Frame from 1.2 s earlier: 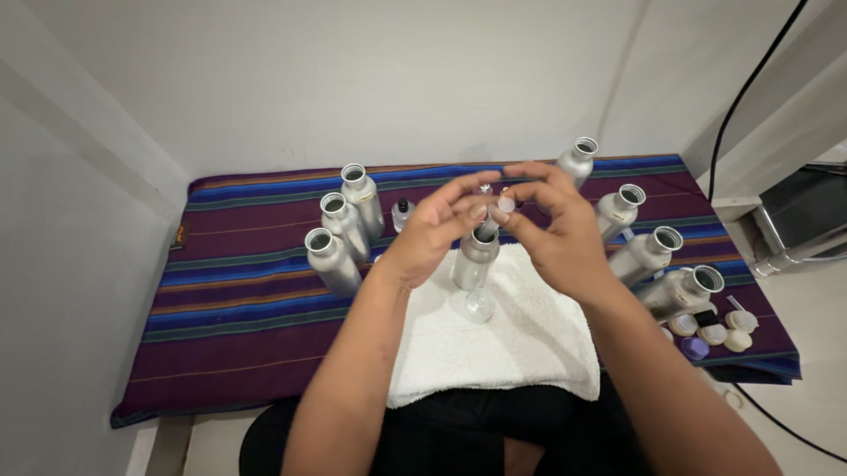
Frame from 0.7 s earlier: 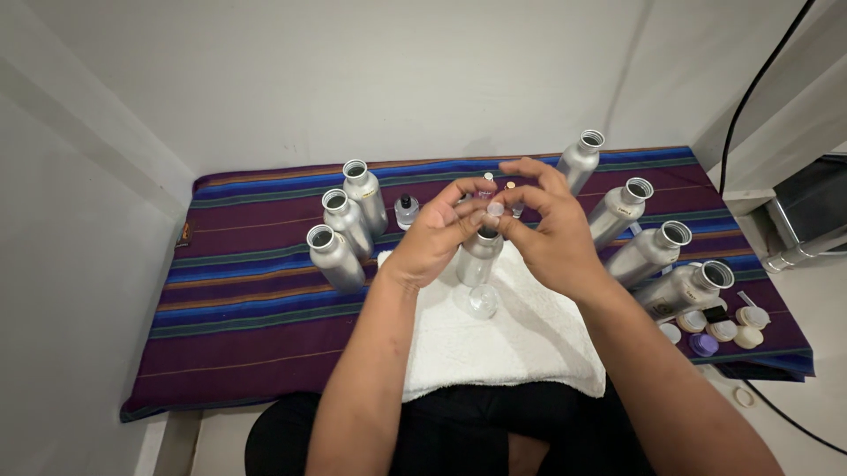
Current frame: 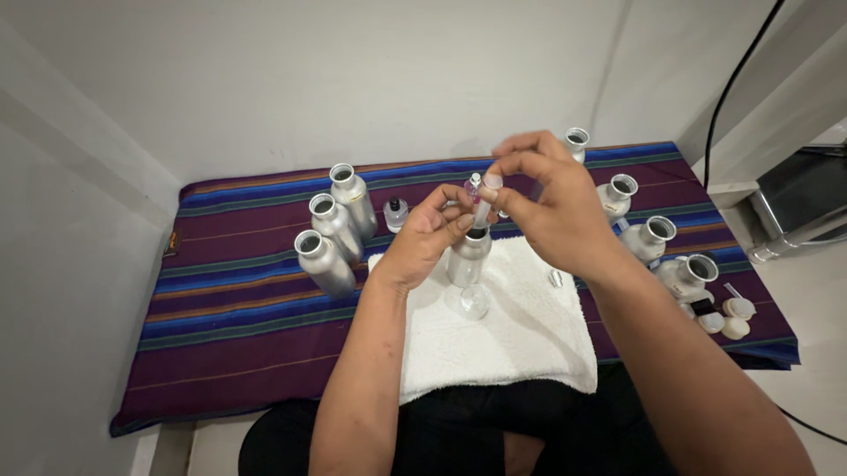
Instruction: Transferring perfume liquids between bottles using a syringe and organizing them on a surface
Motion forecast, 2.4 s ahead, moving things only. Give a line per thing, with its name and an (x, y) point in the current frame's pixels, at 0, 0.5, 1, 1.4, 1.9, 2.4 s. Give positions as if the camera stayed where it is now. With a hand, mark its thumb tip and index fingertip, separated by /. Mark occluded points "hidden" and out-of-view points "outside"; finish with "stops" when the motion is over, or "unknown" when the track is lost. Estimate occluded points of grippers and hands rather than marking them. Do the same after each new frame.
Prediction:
clear plastic syringe: (484, 206) (523, 223) (547, 233) (532, 249) (516, 261) (529, 289)
open aluminum bottle: (467, 258) (473, 251) (465, 251) (369, 297) (319, 311) (314, 312)
left hand: (472, 218)/(469, 199) (491, 253)/(479, 219) (483, 248)/(474, 219) (388, 292)/(368, 267) (324, 298)/(296, 287) (491, 333)/(462, 279)
right hand: (485, 197)/(490, 181) (551, 222)/(552, 206) (611, 245)/(620, 236) (591, 271)/(592, 267) (575, 276)/(576, 269) (593, 280)/(590, 276)

